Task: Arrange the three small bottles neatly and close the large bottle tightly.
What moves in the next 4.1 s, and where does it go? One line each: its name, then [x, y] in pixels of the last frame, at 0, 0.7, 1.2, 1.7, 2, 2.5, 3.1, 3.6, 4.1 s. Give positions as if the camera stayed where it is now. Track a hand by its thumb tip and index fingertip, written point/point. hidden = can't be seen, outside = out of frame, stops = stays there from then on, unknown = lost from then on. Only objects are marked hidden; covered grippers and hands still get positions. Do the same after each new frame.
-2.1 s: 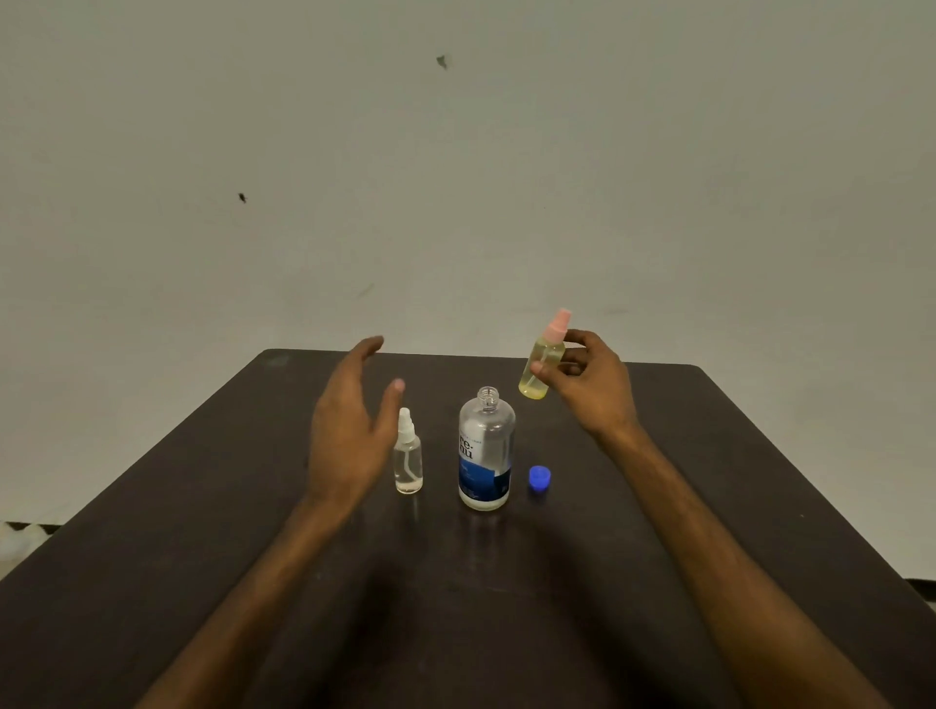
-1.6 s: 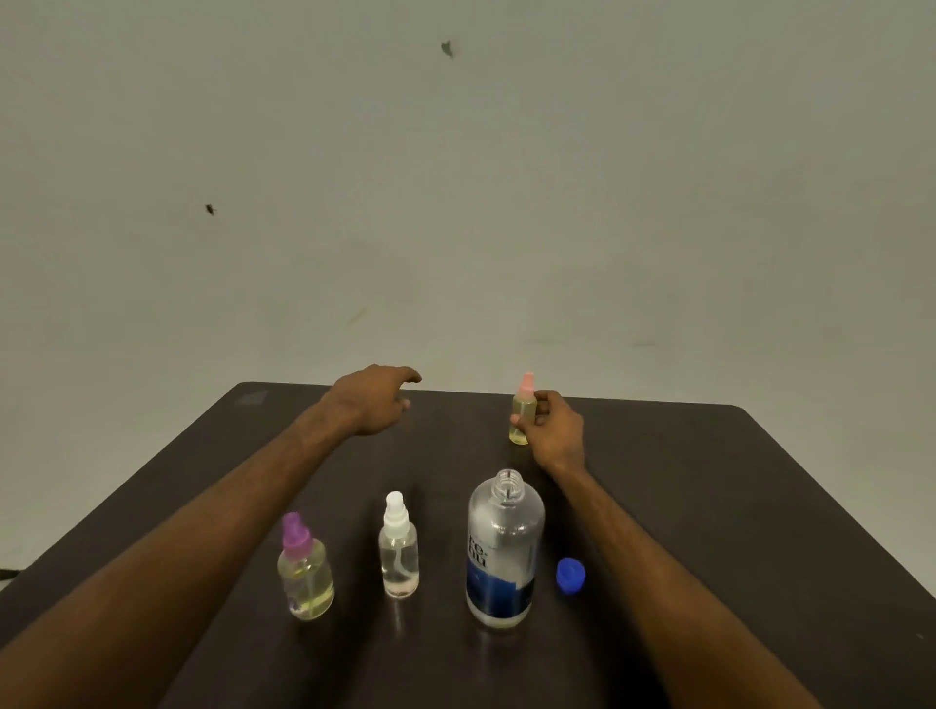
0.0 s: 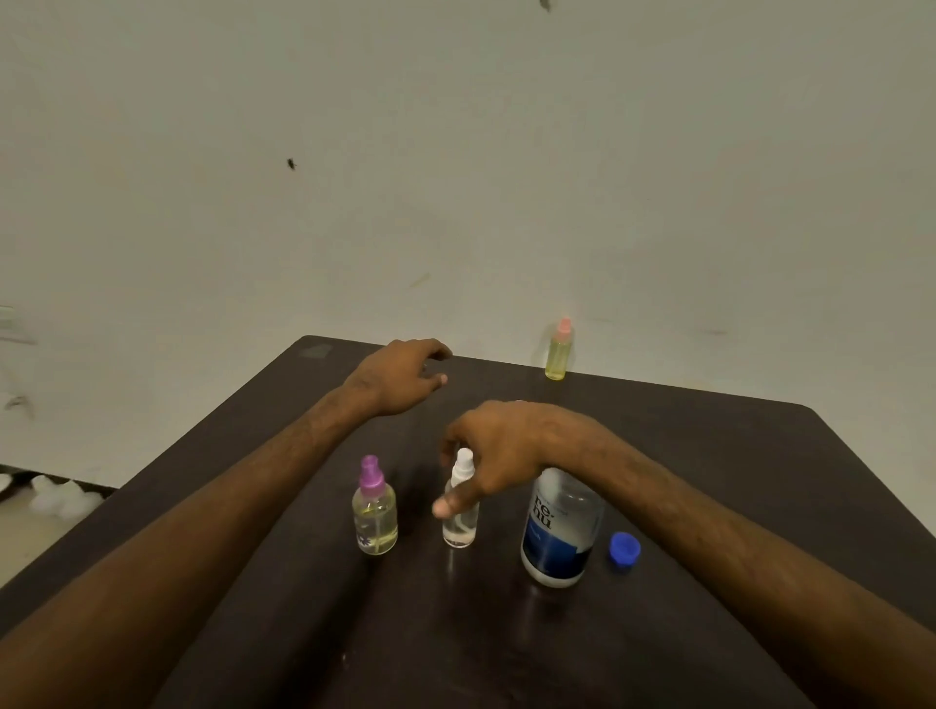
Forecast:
small clear spray bottle with white cap: [461, 503] [567, 366] [588, 357] [580, 349] stops
small spray bottle with purple cap: [374, 509] [374, 509] [374, 509] [374, 509] [374, 509] [374, 509] [368, 470] [611, 288] [605, 361]
left hand: [444, 376]/[446, 350] [473, 379]/[475, 353] [425, 410]/[434, 390] [426, 409]/[436, 388] [424, 410]/[435, 389] [398, 442]/[406, 423] [376, 464]/[386, 458] [463, 400]/[460, 381] [557, 374]/[533, 356]
right hand: [435, 509]/[449, 459] [565, 365]/[580, 341] [579, 368]/[600, 348] [572, 362]/[594, 345] [583, 364]/[614, 343] [378, 419]/[402, 376] [348, 491]/[374, 462] [593, 305]/[615, 305] [593, 371]/[618, 355]

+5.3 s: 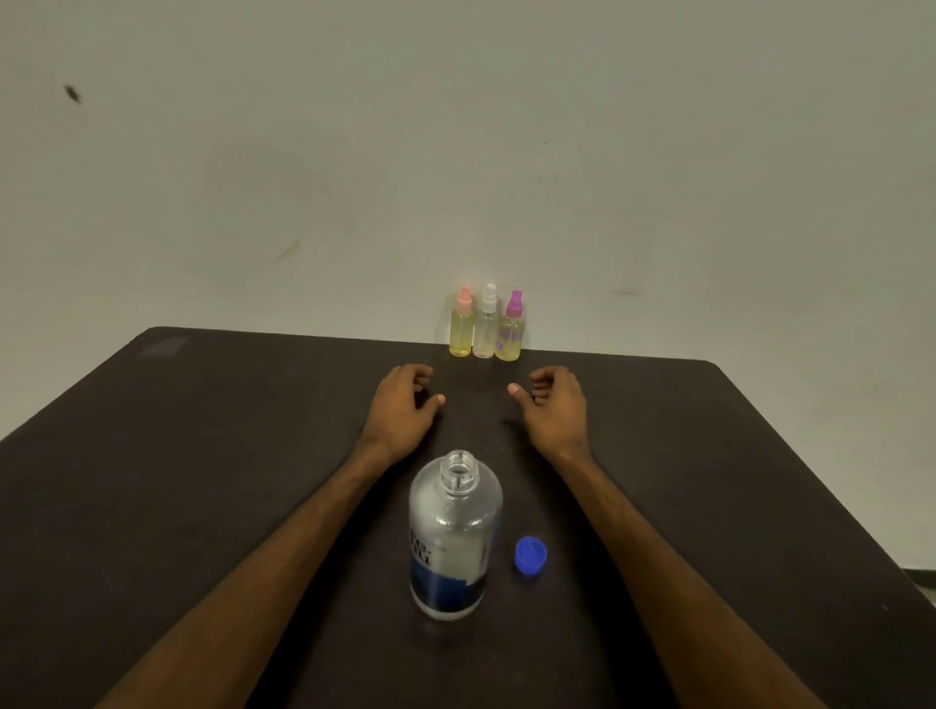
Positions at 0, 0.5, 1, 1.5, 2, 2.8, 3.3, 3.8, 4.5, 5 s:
blue bottle cap: [529, 554] [529, 554] [531, 557] [572, 466] [469, 438] [453, 452] [451, 444] [451, 449] [452, 444] [452, 468]
left hand: [439, 396]/[428, 373] [368, 454]/[433, 454] [465, 584]/[459, 491] [479, 595]/[463, 497] [475, 584]/[459, 492] stops
right hand: [513, 385]/[533, 377] [522, 471]/[512, 480] [509, 581]/[505, 538] [551, 487]/[558, 448] [458, 459]/[436, 418] [396, 507]/[464, 461] [407, 490]/[452, 461] [434, 472]/[428, 449] [411, 487]/[461, 461] [400, 477]/[484, 459]

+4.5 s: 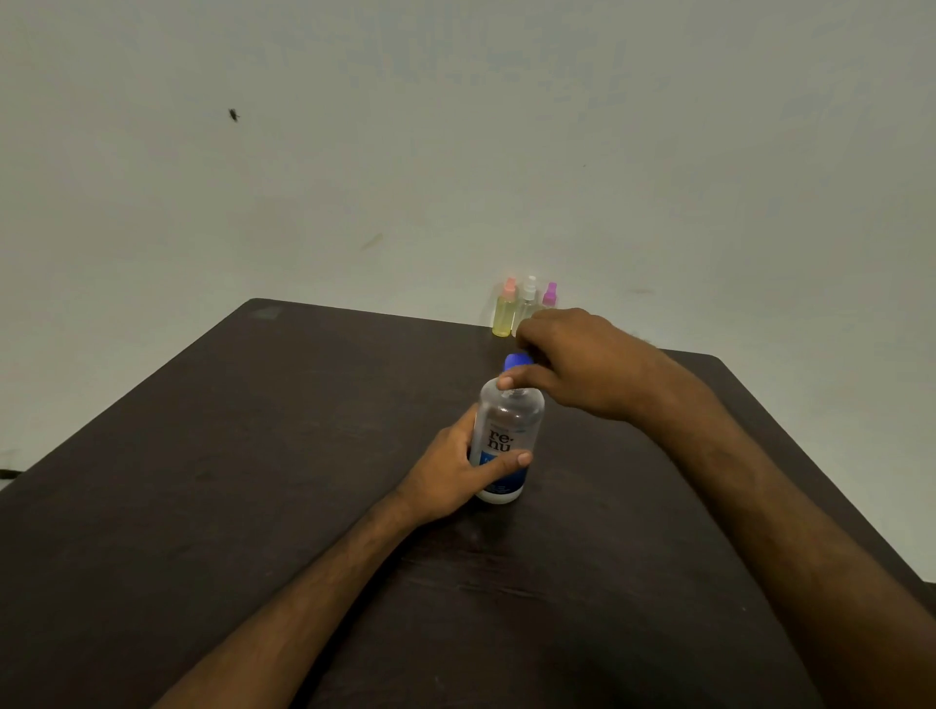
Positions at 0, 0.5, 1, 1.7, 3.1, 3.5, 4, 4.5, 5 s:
right hand: [497, 376]/[527, 367] [496, 361]/[543, 367] [488, 374]/[527, 370] [483, 372]/[531, 371] [531, 380]/[504, 356] [515, 384]/[526, 370] [517, 388]/[521, 366] [510, 368]/[503, 360] [519, 398]/[553, 339]

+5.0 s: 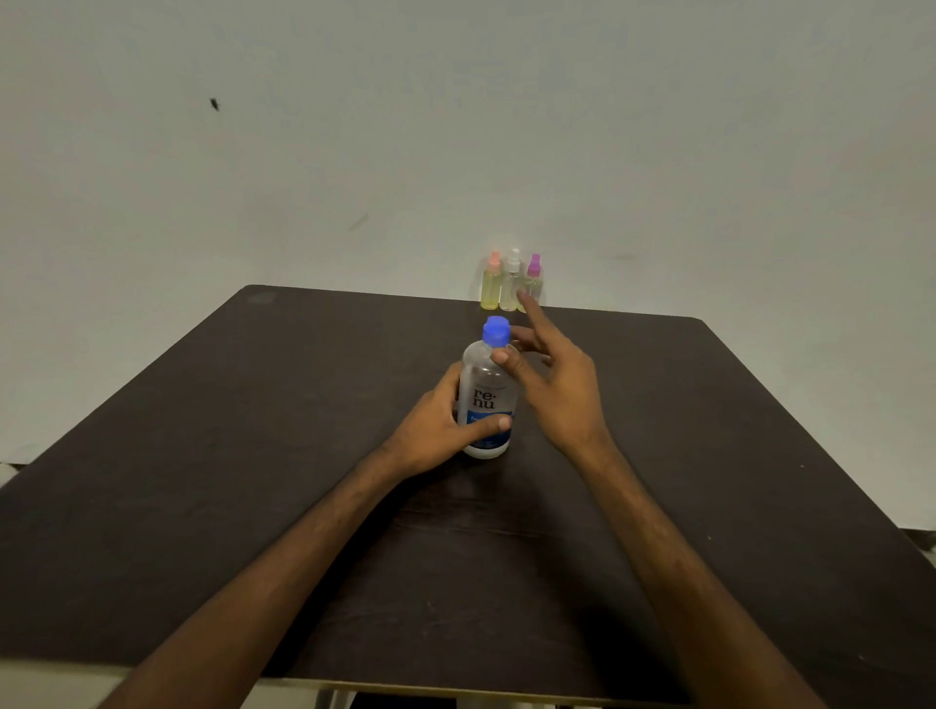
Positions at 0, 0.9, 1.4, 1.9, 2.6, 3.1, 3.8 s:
large clear bottle with blue label: [487, 396] [469, 346] [457, 290] [448, 272] [451, 268] [450, 266] [456, 271]
blue bottle cap: [496, 330] [471, 286] [458, 236] [448, 222] [450, 220] [449, 218] [458, 226]
left hand: [508, 422]/[491, 368] [472, 404]/[449, 351] [449, 364]/[418, 331] [449, 363]/[419, 329] [449, 363]/[419, 330] [448, 362]/[418, 331] [458, 418]/[432, 380]
right hand: [495, 355]/[526, 300] [460, 370]/[486, 335] [448, 314]/[472, 295] [441, 297]/[464, 282] [445, 293]/[465, 280] [445, 299]/[475, 286] [488, 399]/[505, 377]

